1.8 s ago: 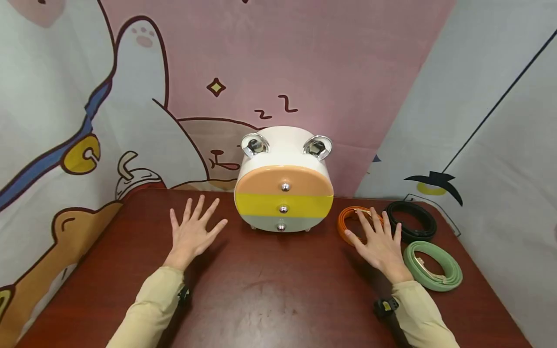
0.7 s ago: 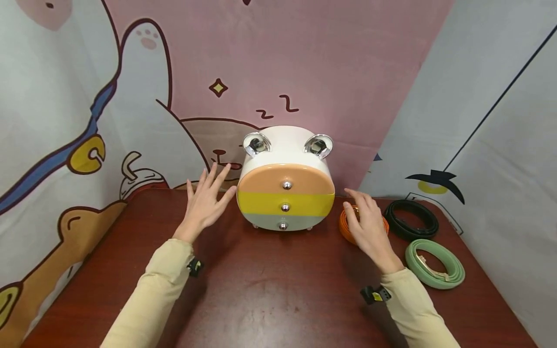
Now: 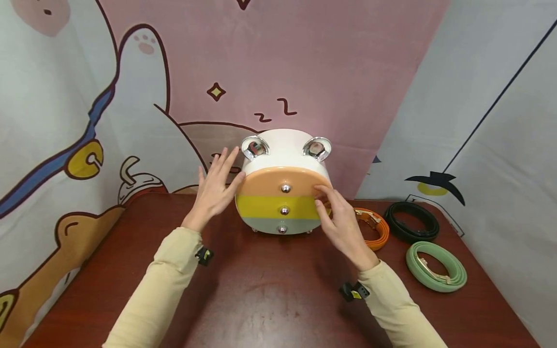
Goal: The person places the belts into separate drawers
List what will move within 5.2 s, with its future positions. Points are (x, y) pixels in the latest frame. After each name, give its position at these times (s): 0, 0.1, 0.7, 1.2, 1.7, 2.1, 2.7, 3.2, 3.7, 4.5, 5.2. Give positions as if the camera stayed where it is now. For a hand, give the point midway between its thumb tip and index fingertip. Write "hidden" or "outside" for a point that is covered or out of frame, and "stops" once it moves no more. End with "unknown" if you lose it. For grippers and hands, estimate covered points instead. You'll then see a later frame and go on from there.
left hand: (246, 160) (248, 158) (257, 143) (266, 142) (267, 145) (267, 146) stops
right hand: (321, 193) (319, 192) (298, 188) (294, 190) (290, 190) (289, 187) (289, 187) (289, 189) (290, 192) (291, 197) (292, 199)

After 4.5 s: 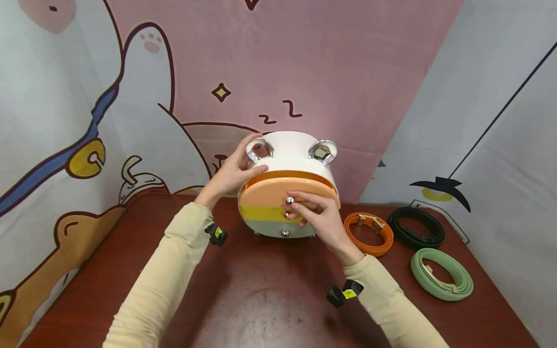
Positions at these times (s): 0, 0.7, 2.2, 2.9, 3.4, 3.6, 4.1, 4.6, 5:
orange drawer with silver knob: (288, 190) (287, 192) (287, 199) (288, 202) (289, 205) (289, 206) (289, 209) (289, 212) (290, 214)
right hand: (296, 200) (297, 202) (296, 212) (297, 216) (299, 221) (298, 223) (297, 228) (297, 231) (299, 235)

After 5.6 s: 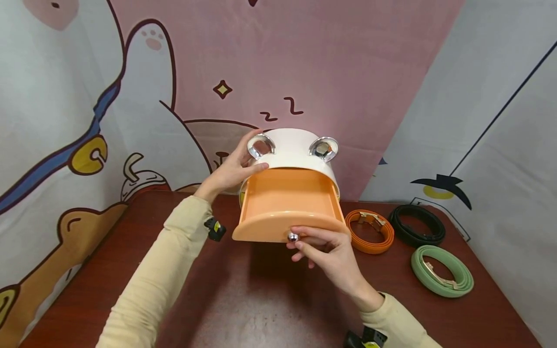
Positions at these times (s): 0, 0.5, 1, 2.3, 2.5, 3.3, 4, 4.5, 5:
right hand: (300, 237) (301, 242) (303, 244) (358, 241) (364, 239) (382, 233) (413, 234) (436, 242) (455, 242)

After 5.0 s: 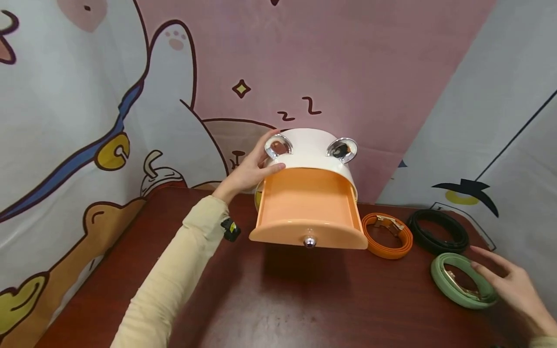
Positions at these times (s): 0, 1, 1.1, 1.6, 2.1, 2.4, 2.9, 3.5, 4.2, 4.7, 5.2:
coiled green belt: (464, 280) (460, 284) (458, 284) (441, 279) (432, 276) (431, 274) (429, 266) (427, 251) (422, 236) (415, 225) (401, 214)
right hand: (480, 251) (480, 269) (479, 269) (463, 269) (455, 266) (453, 265) (451, 259) (447, 242) (441, 223) (434, 211) (420, 201)

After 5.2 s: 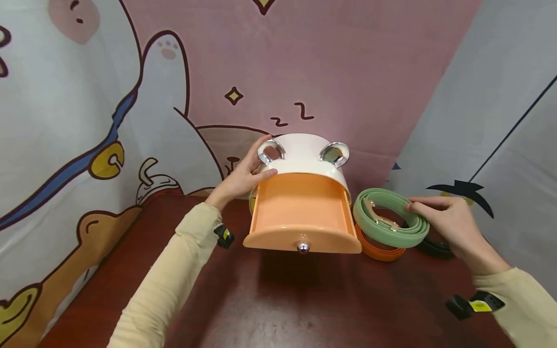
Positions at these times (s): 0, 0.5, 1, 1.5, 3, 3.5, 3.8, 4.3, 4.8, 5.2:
coiled green belt: (391, 217) (372, 209) (356, 204) (339, 201) (302, 201) (300, 203) (301, 208) stops
right hand: (412, 203) (391, 199) (376, 194) (360, 191) (328, 194) (326, 192) (331, 195) (338, 202) (334, 213) (332, 225)

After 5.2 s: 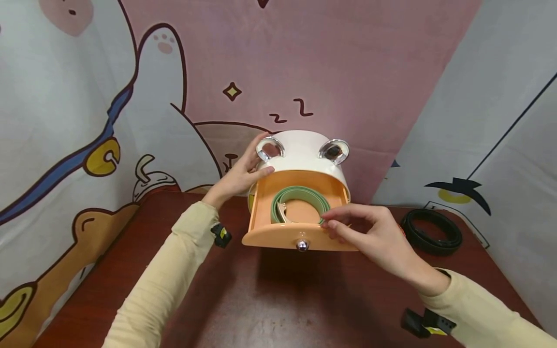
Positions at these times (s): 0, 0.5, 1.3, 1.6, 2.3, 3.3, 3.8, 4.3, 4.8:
orange drawer with silver knob: (301, 225) (301, 225) (301, 225) (301, 226) (299, 222) (298, 205) (300, 200) (300, 194) (299, 188)
right hand: (332, 223) (320, 246) (308, 249) (304, 248) (299, 241) (302, 218) (304, 212) (304, 202) (303, 195)

